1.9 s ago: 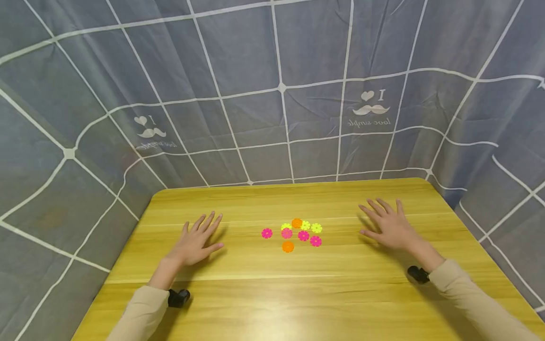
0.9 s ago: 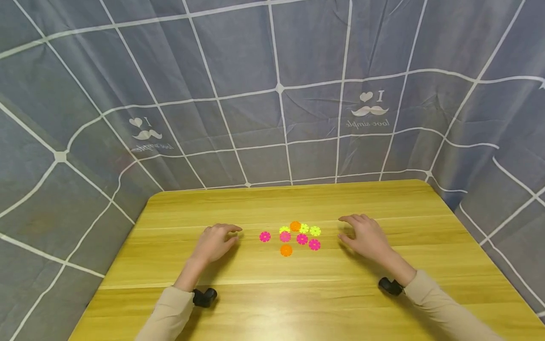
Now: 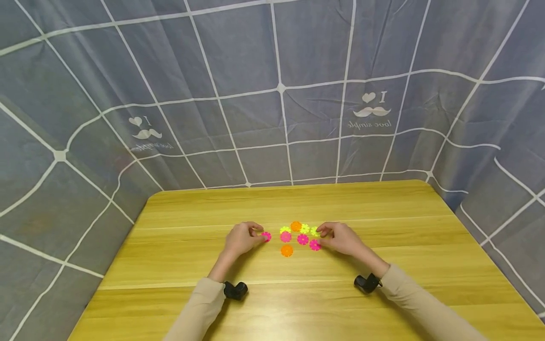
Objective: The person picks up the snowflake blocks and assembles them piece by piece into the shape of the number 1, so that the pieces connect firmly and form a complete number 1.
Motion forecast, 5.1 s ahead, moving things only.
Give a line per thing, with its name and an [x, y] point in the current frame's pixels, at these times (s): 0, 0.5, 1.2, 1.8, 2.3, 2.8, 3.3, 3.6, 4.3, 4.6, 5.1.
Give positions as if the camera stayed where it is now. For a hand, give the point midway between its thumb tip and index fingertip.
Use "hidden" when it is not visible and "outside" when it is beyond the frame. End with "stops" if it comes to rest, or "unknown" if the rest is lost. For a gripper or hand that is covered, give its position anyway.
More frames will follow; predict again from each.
pink snowflake block: [267, 237] [266, 237] [267, 237] [269, 236] [277, 226] [284, 226] [288, 227] [289, 227] [291, 225] stops
pink snowflake block: [315, 244] [315, 244] [316, 243] [315, 236] [308, 225] [302, 221] [299, 220] [297, 219] [300, 220] stops
left hand: [262, 234] [265, 236] [264, 238] [267, 234] [275, 227] [283, 226] [286, 227] [286, 225] [289, 224] stops
right hand: [315, 238] [311, 244] [312, 245] [312, 235] [303, 226] [298, 221] [295, 220] [294, 220] [297, 220] stops

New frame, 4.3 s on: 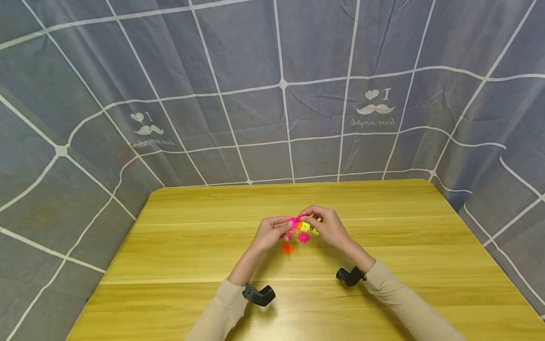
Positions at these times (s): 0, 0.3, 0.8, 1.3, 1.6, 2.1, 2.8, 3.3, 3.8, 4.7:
pink snowflake block: [292, 224] [294, 223] [295, 225] [295, 225] [294, 225] [292, 222] [279, 223] [264, 223] [264, 227] [274, 227]
pink snowflake block: [301, 218] [302, 217] [303, 218] [303, 219] [301, 218] [299, 217] [286, 220] [271, 221] [271, 224] [279, 223]
left hand: [290, 222] [292, 221] [293, 224] [293, 223] [292, 223] [290, 221] [282, 225] [268, 224] [268, 226] [277, 227]
right hand: [298, 218] [299, 217] [300, 220] [300, 220] [298, 221] [296, 217] [288, 220] [288, 235] [284, 249] [288, 246]

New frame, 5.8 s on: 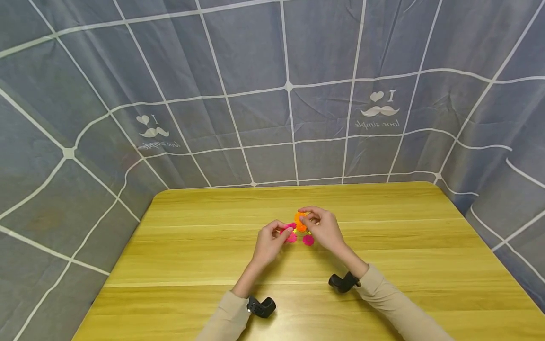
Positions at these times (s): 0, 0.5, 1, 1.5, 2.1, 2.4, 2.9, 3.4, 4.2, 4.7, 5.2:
pink snowflake block: [291, 226] [293, 227] [294, 226] [294, 223] [292, 225] [288, 226] [282, 225] stops
orange snowflake block: [301, 219] [301, 221] [304, 220] [304, 218] [301, 221] [297, 222] [289, 219] [288, 217] [288, 218] stops
orange snowflake block: [301, 228] [301, 228] [301, 228] [301, 228] [301, 228] [301, 228] [301, 228] [301, 228] [303, 222] [305, 217] [306, 212]

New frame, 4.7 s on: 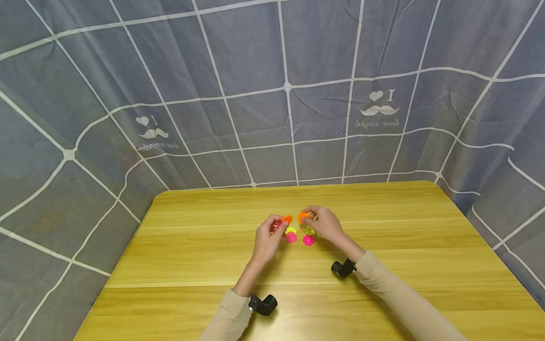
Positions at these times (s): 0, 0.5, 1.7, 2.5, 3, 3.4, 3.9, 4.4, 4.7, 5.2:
left hand: [285, 223] [287, 224] [295, 226] [295, 223] stops

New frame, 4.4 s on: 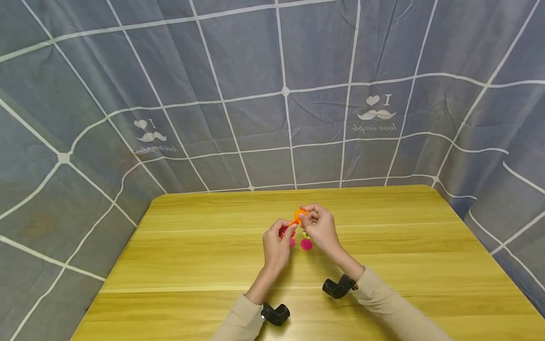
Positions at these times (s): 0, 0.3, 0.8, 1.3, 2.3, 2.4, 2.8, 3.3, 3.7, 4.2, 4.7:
orange snowflake block: [293, 224] [293, 224] [291, 224] [291, 230] [274, 227] [274, 227] [275, 226] [276, 227] [279, 228] [284, 230] [287, 230]
orange snowflake block: [300, 216] [300, 217] [300, 220] [298, 225] [282, 220] [282, 220] [283, 221] [284, 222] [286, 224] [291, 225] [296, 225]
yellow snowflake block: hidden hidden [318, 236] [318, 236] [318, 236] [318, 236] [319, 236] [319, 235] [317, 225] [310, 217] [306, 216]
left hand: [293, 225] [293, 226] [293, 225] [294, 229] [281, 224] [281, 224] [281, 224] [281, 227] [285, 228] [290, 228] [294, 230]
right hand: [297, 213] [297, 215] [301, 217] [300, 219] [317, 233] [316, 234] [316, 238] [317, 234] [315, 224] [305, 214] [302, 212]

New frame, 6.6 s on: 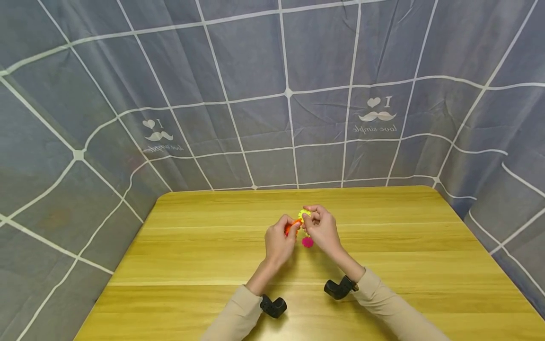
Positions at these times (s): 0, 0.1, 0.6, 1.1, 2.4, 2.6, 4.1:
orange snowflake block: [289, 228] [289, 228] [288, 229] [288, 230] [286, 229] [280, 228] [276, 227]
orange snowflake block: [297, 223] [297, 223] [296, 223] [296, 224] [292, 223] [286, 223] [281, 223]
yellow snowflake block: [304, 216] [304, 216] [303, 217] [302, 218] [299, 218] [294, 219] [289, 218]
right hand: [300, 213] [300, 213] [299, 214] [299, 214] [304, 211] [307, 217] [304, 243]

